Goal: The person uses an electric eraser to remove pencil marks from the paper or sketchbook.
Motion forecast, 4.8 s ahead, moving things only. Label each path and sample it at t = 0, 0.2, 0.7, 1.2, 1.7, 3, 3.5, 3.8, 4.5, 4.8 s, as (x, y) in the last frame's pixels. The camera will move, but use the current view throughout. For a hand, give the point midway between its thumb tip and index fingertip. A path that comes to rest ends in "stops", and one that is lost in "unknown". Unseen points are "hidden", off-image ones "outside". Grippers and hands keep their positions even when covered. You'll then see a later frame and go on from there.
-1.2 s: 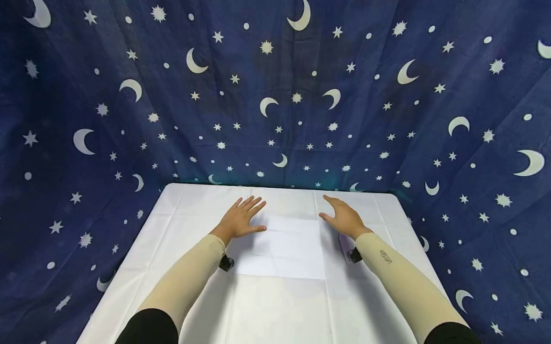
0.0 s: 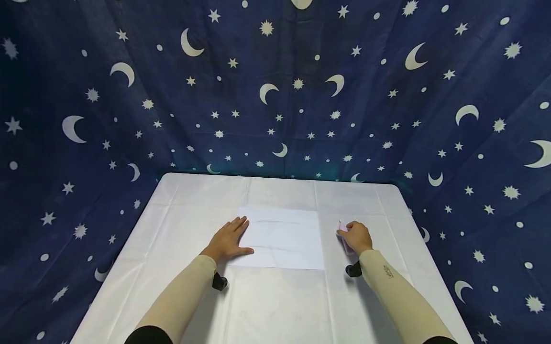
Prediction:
light purple electric eraser: (345, 236) (345, 235) (344, 231) (341, 230) (334, 227) (317, 226) (314, 227) stops
right hand: (346, 232) (346, 234) (347, 236) (343, 234) (335, 229) (319, 226) (317, 226) stops

